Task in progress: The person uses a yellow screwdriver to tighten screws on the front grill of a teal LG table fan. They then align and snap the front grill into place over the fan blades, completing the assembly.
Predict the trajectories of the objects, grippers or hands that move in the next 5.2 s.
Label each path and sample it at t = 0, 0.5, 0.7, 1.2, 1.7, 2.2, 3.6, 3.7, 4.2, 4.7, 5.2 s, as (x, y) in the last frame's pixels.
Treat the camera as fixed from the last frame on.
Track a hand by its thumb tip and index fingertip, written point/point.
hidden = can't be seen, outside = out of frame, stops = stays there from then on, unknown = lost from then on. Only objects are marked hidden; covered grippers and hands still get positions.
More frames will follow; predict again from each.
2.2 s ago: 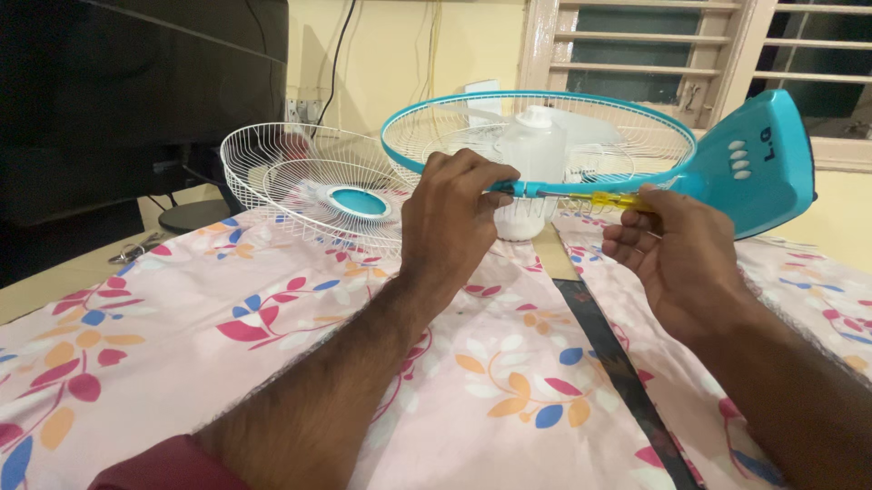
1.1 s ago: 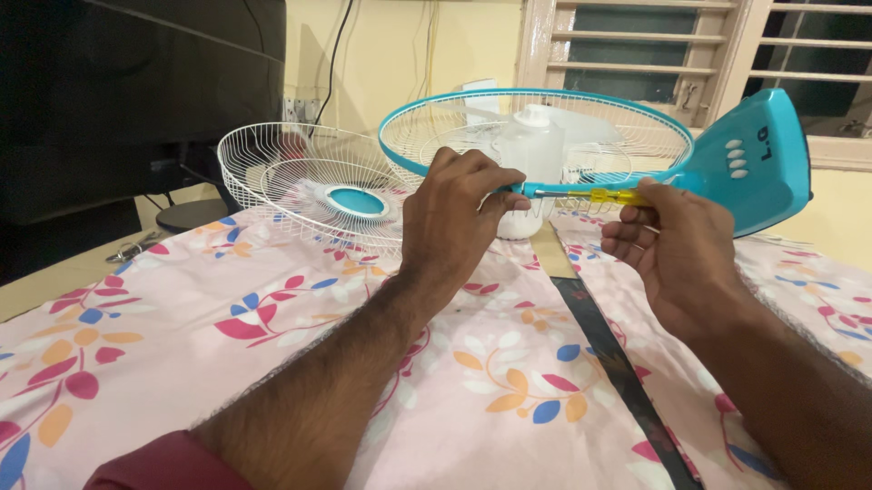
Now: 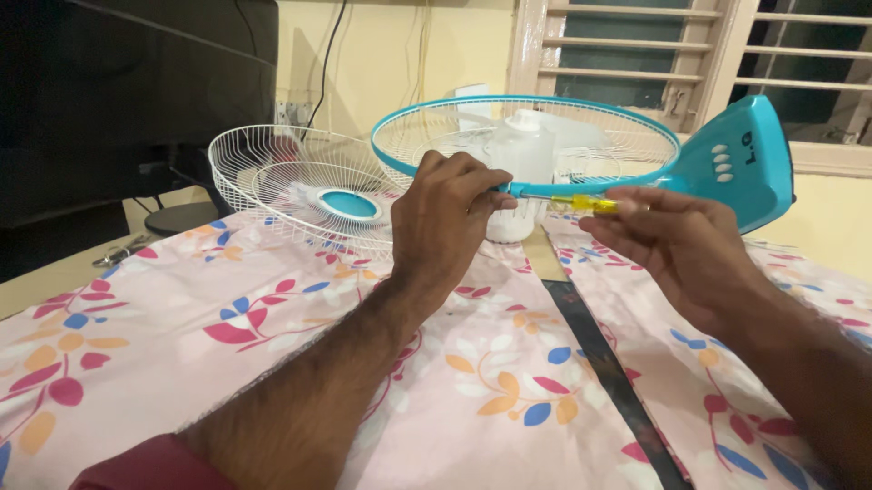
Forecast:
right hand: (627, 205)/(607, 199) (625, 198)/(612, 221) (625, 196)/(611, 189) (621, 217)/(617, 194) (634, 190)/(615, 214) (626, 202)/(609, 196) (636, 201)/(619, 194) (634, 208)/(627, 187) (640, 209)/(629, 192) (638, 208)/(628, 183) (648, 195)/(636, 187)

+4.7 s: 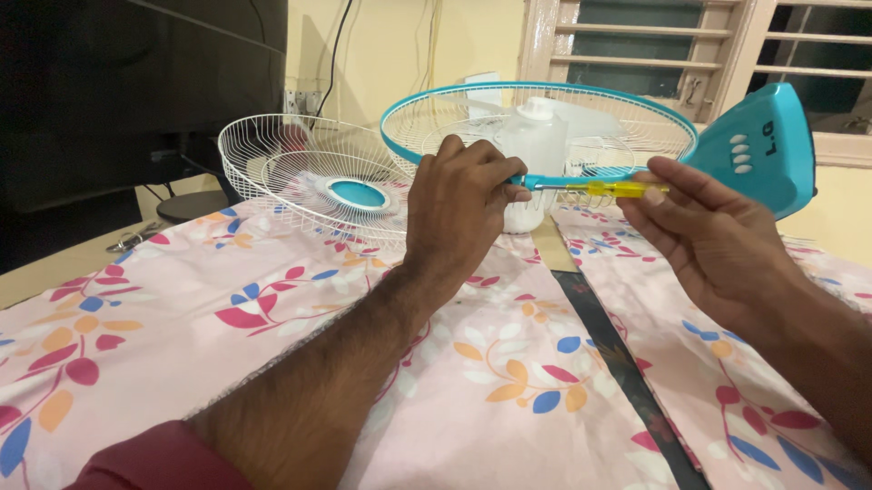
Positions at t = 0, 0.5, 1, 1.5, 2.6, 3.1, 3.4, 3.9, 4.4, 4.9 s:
right hand: (657, 197)/(647, 172) (669, 184)/(655, 177) (669, 187)/(664, 170) (670, 186)/(663, 179) (674, 200)/(680, 166) (669, 197)/(664, 176) (678, 177)/(669, 182) (676, 170)/(667, 168) (665, 184)/(667, 172) (663, 186)/(667, 172)

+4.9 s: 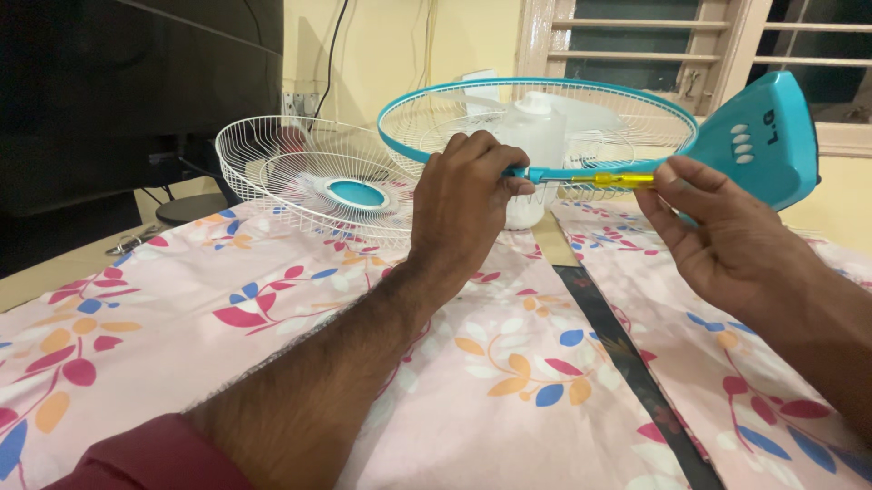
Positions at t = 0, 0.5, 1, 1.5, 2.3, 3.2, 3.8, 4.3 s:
right hand: (662, 177)/(666, 163) (672, 170)/(656, 174) (660, 187)/(655, 168) (672, 170)/(661, 171) (679, 157)/(671, 153) (662, 189)/(664, 162) (664, 181)/(656, 159) (672, 166)/(661, 201)

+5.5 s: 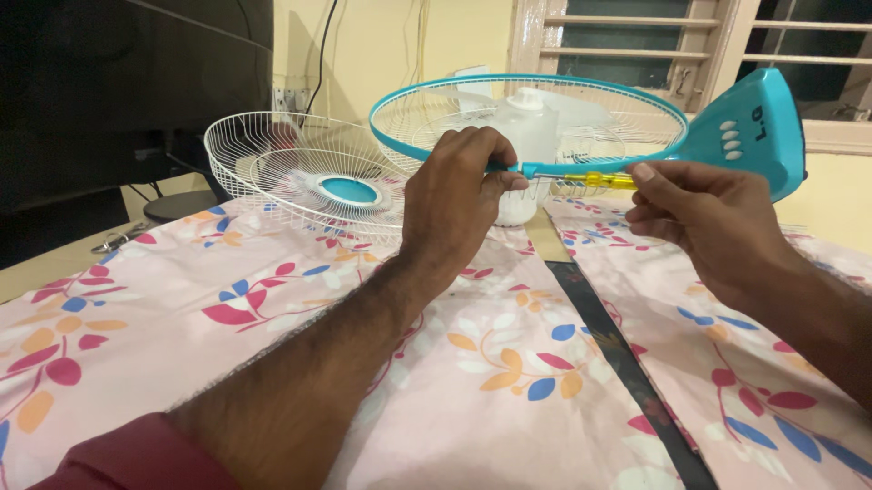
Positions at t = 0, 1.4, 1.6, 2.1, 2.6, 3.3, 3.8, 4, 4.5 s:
right hand: (646, 176)/(633, 178) (660, 177)/(644, 163) (666, 166)/(651, 166) (659, 186)/(652, 163) (665, 164)/(645, 192) (653, 197)/(644, 173) (658, 168)/(646, 189) (661, 167)/(652, 202) (666, 163)/(648, 168)

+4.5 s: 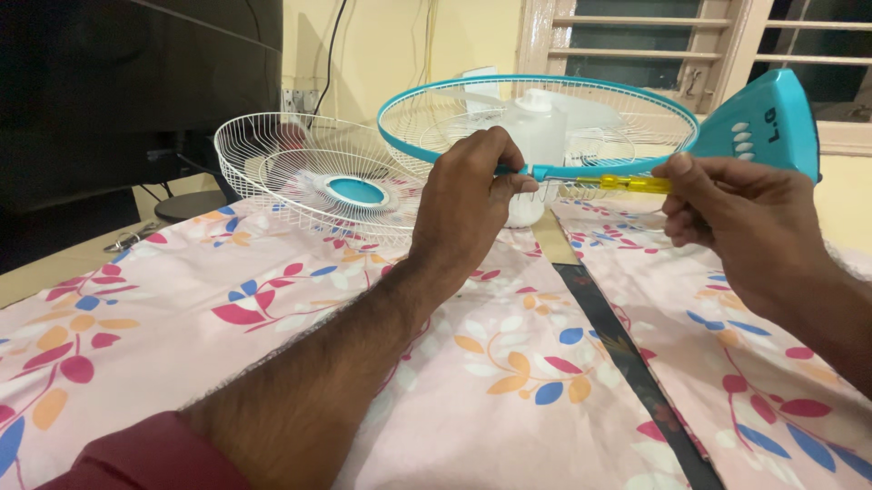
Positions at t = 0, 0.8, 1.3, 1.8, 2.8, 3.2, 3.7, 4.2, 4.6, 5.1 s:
left hand: (530, 179)/(510, 170) (530, 179)/(507, 170) (530, 179)/(524, 162) (530, 181)/(522, 163) (533, 181)/(525, 164) (533, 182)/(524, 167) (533, 183)/(525, 166) (533, 184)/(526, 165) (538, 200)/(535, 169) (522, 197)/(528, 178)
right hand: (677, 166)/(658, 171) (669, 169)/(646, 215) (666, 178)/(648, 192) (671, 182)/(657, 169) (669, 175)/(652, 182) (673, 183)/(657, 172) (684, 150)/(665, 235) (677, 166)/(652, 202) (671, 175)/(656, 180) (664, 183)/(646, 184)

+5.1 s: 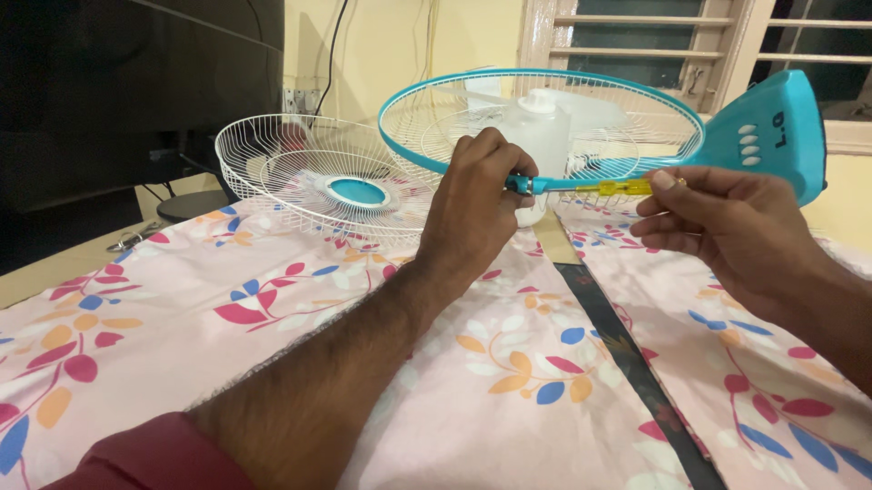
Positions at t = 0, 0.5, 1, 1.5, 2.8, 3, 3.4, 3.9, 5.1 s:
left hand: (524, 199)/(530, 180) (536, 198)/(532, 175) stops
right hand: (667, 185)/(649, 186) (677, 189)/(670, 178) (687, 166)/(659, 175) (679, 164)/(651, 174) (679, 167)/(657, 176) (675, 190)/(666, 170) (682, 171)/(662, 183) (686, 170)/(667, 179) (676, 188)/(670, 175)

